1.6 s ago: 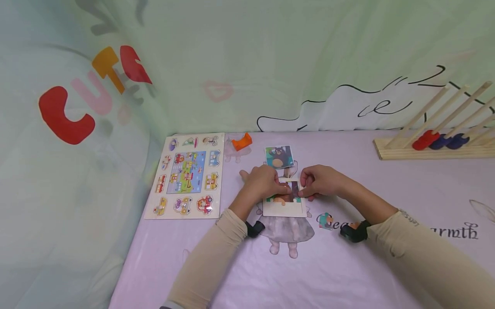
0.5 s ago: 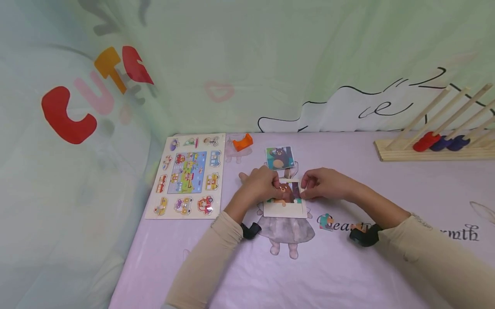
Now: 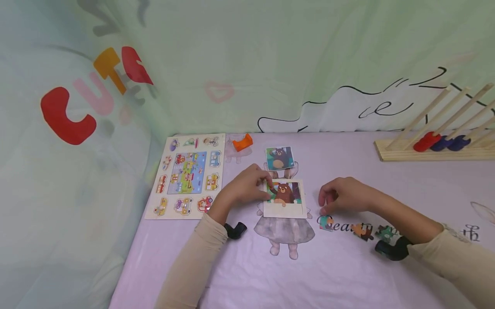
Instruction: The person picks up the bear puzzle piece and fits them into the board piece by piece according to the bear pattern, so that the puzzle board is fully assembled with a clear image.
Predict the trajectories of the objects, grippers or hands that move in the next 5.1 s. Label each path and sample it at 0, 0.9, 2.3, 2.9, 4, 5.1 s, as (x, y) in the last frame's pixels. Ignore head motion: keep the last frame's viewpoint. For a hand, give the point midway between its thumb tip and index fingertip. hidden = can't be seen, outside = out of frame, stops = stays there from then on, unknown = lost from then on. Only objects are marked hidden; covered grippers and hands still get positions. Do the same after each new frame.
teal and peach puzzle piece: (326, 221) (325, 222) (305, 204) (289, 201) (274, 201) (274, 205)
right hand: (331, 210) (338, 220) (318, 200) (300, 196) (287, 197) (286, 200)

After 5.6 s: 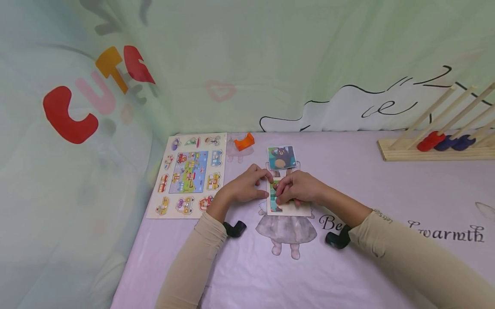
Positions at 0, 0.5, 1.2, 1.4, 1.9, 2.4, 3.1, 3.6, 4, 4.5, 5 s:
right hand: (288, 199) (288, 199) (290, 200) (292, 199) (293, 200) (293, 200) (294, 201) (294, 203) (294, 203) (294, 202) (305, 192)

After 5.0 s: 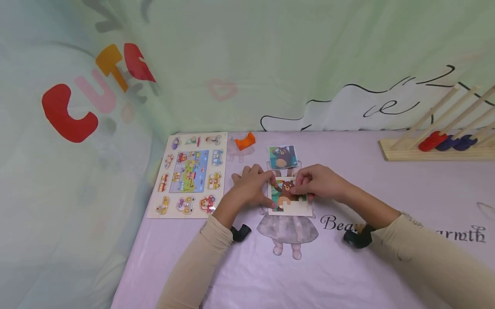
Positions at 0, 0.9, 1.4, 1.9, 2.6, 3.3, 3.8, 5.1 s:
orange and brown puzzle piece: (360, 227) (360, 227) (360, 227) (366, 232) (369, 231) (369, 225) (352, 212) (306, 206)
right hand: (306, 191) (369, 209) (378, 223) (376, 231) (376, 230) (380, 222) (361, 211) (314, 205)

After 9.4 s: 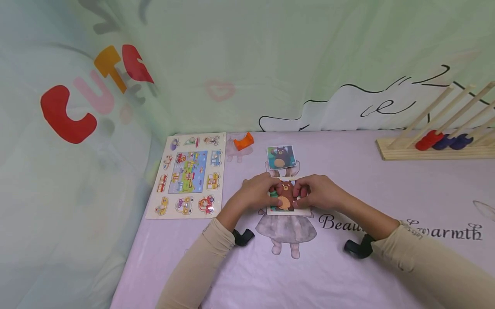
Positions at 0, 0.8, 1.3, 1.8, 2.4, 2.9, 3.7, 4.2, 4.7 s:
green and dark brown puzzle piece: hidden hidden hidden (390, 234) (390, 234) (377, 215) (370, 213) (355, 210) (332, 208)
right hand: (306, 201) (306, 201) (307, 201) (335, 200) (384, 220) (387, 211) (380, 207) (360, 205) (343, 204)

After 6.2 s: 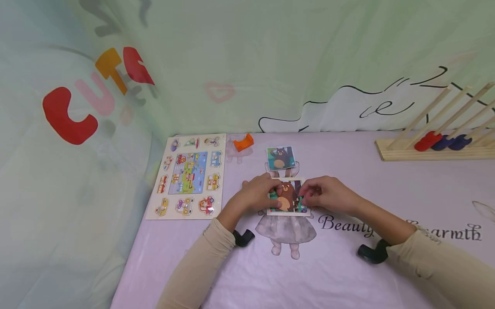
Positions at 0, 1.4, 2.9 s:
left hand: (290, 200) (302, 198) (303, 198)

